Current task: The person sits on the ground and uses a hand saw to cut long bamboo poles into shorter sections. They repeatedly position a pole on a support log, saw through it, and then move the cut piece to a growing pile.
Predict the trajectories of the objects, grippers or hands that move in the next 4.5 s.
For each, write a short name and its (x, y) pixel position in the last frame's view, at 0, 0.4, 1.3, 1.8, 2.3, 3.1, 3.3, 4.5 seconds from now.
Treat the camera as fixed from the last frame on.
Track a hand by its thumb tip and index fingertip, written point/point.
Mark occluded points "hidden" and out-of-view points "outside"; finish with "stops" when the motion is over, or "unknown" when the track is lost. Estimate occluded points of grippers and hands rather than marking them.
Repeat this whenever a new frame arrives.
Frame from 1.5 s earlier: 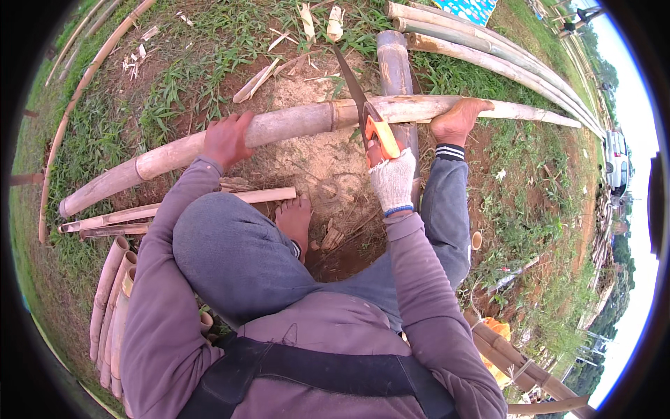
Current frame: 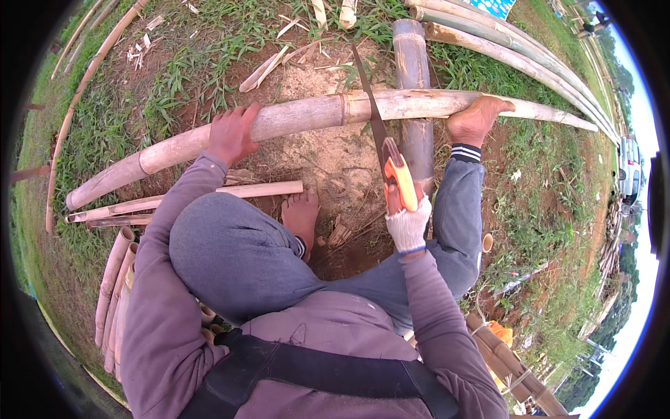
hand saw with orange handle: (384, 147) (394, 202) (384, 107) (376, 98) (377, 95) (389, 186) (381, 135) (381, 114)
right hand: (394, 189)/(397, 190) (401, 250)/(404, 252) (383, 158)/(391, 157) (385, 144)/(390, 144) (382, 143)/(389, 144) (394, 234)/(398, 237) (388, 182)/(390, 181) (383, 157)/(389, 159)

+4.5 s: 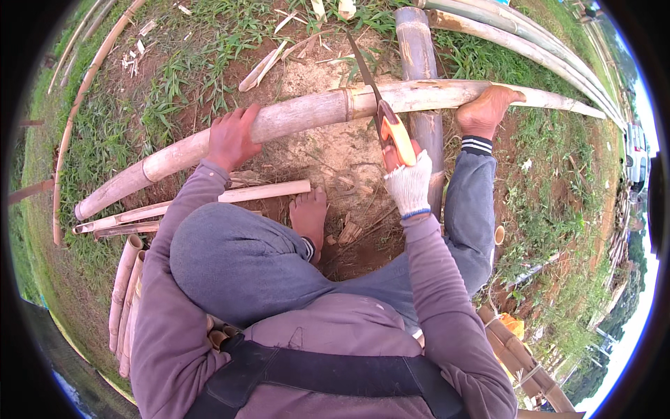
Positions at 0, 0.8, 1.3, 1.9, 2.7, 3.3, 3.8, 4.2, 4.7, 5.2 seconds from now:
hand saw with orange handle: (381, 107) (381, 161) (365, 120) (367, 155) (355, 131) (350, 107) (353, 151) (374, 157) stops
thick bamboo section: (220, 138) (217, 145) (219, 142) (220, 141) (224, 138) (226, 138) (221, 144) (197, 169) (154, 195) (123, 371)
left hand: (254, 145)/(253, 108) (250, 148)/(249, 110) (250, 143)/(250, 106) (249, 150)/(246, 112) (251, 148)/(250, 109) (248, 147)/(248, 106) (245, 154)/(244, 116) (243, 175)/(239, 130) (209, 204)/(194, 161) (136, 360)/(105, 345)
right hand: (386, 152)/(392, 152) (394, 211)/(399, 209) (384, 174)/(391, 174) (386, 202)/(393, 205) (374, 176)/(383, 178) (372, 150)/(382, 153) (368, 203)/(378, 194) (393, 138)/(401, 116) (368, 70)/(354, 66) (111, 300)/(111, 264)

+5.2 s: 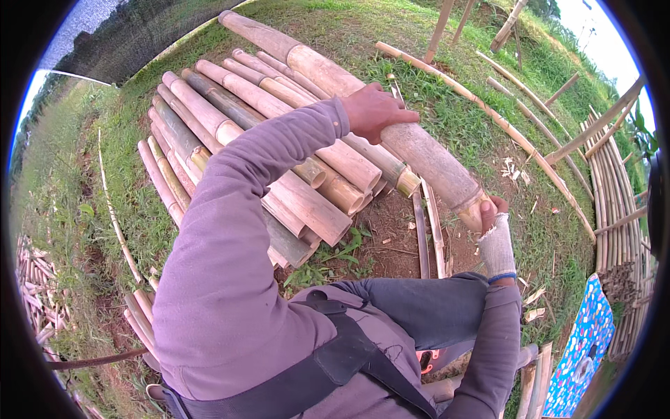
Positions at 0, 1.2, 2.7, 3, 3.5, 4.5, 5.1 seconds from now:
hand saw with orange handle: (429, 359) (443, 346) outside outside outside outside outside
thick bamboo section: (372, 110) (356, 138) hidden hidden hidden (351, 138) (351, 138)
long pale bamboo pole: (505, 407) (505, 407) (510, 402) (506, 352) (501, 383) (492, 319) (487, 289)
left hand: (375, 137)/(412, 120) (300, 75)/(306, 79) (490, 247)/(513, 252) (465, 155)/(485, 147) (489, 334)/(506, 328) (470, 260)/(490, 254) (425, 293)/(434, 290)
right hand: (489, 201)/(486, 199) (412, 357)/(416, 362) outside outside outside outside (439, 336)/(451, 331)

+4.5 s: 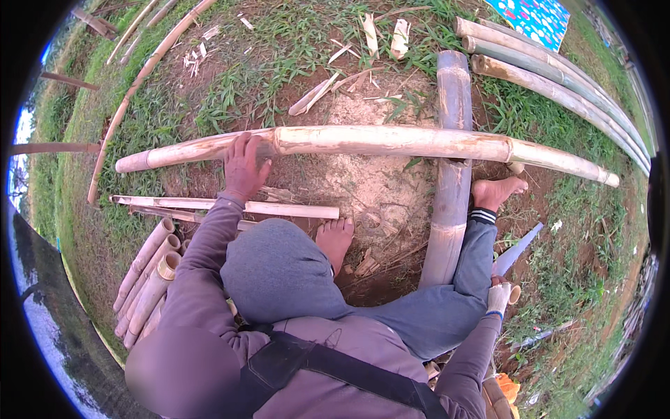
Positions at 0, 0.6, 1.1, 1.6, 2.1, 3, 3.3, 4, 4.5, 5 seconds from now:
hand saw with orange handle: (510, 258) (506, 260) (506, 260) (506, 260) (506, 260) (501, 257) (504, 258) (545, 266) (412, 210) (409, 199)
long pale bamboo pole: (361, 139) (314, 140) (314, 140) (314, 140) (314, 140) (404, 140) (427, 139) (394, 140) (381, 140) (374, 142)
thin split bamboo strip: (215, 204) (205, 209) (184, 212) (178, 200) (207, 173) (295, 155) (308, 154) (281, 162) (276, 168) (279, 167)
left hand: (267, 164)/(261, 136) (304, 224)/(304, 210) (323, 216)/(311, 207) (331, 201)/(320, 195) (331, 178)/(333, 157) (317, 153)/(322, 134) (315, 151)/(321, 133) (329, 150)/(330, 136) stops
right hand: (494, 275)/(492, 276) (356, 233)/(355, 214) (351, 217)/(347, 200) (355, 207)/(352, 189) (367, 177)/(364, 155) (474, 279)/(477, 275) (471, 279)/(474, 280) (502, 289)/(512, 283) (396, 246)/(419, 229) (399, 235)/(418, 217)

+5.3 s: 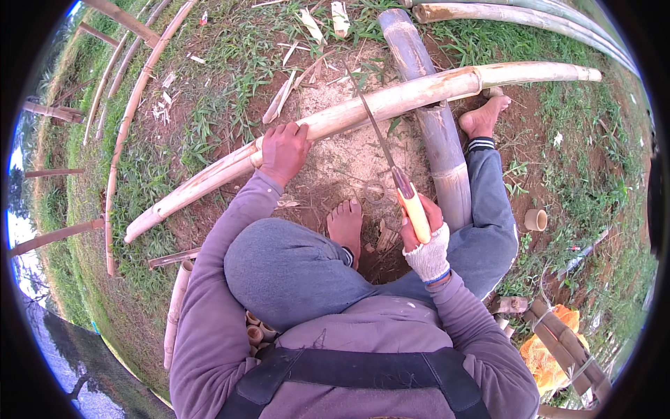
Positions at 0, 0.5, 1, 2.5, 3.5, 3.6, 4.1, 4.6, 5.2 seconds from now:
hand saw with orange handle: (396, 170) (397, 173) (387, 158) (366, 124) (402, 211) (382, 157) (391, 183) (402, 207) (390, 177)
long pale bamboo pole: (340, 116) (343, 114) (336, 119) (332, 128) (328, 135) (332, 130) (332, 130) stops
thin split bamboo strip: (251, 162) (251, 165) (242, 195) stops
left hand: (309, 144)/(305, 131) (309, 142)/(306, 125) (300, 185)/(290, 158) (270, 178)/(257, 150) (268, 181)/(255, 153) (269, 179)/(256, 150) (270, 180)/(256, 152) (269, 179)/(255, 152) (272, 178)/(260, 149)
right hand: (407, 219)/(417, 196) (408, 217)/(417, 192) (399, 197)/(408, 172) (390, 162)/(398, 143) (420, 256)/(433, 226) (407, 202)/(418, 179) (409, 226)/(422, 199) (420, 252)/(433, 222) (414, 220)/(426, 196)

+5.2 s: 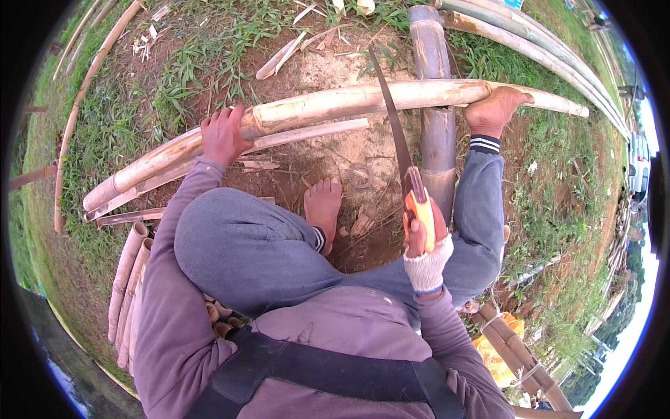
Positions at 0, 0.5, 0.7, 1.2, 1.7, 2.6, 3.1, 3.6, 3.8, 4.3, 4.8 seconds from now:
hand saw with orange handle: (406, 168) (409, 197) (397, 98) (398, 108) (398, 122) (391, 96) (420, 203) (418, 177) (404, 155) (412, 192) (411, 197)
right hand: (418, 215)/(427, 193) (417, 242)/(427, 214) (407, 142)/(414, 126) (407, 152)/(414, 136) (409, 165)/(418, 147) (394, 142)/(405, 137) (427, 261)/(433, 261) (418, 225)/(425, 224) (414, 202)/(419, 202) (416, 240)/(421, 240) (414, 245)/(420, 248)

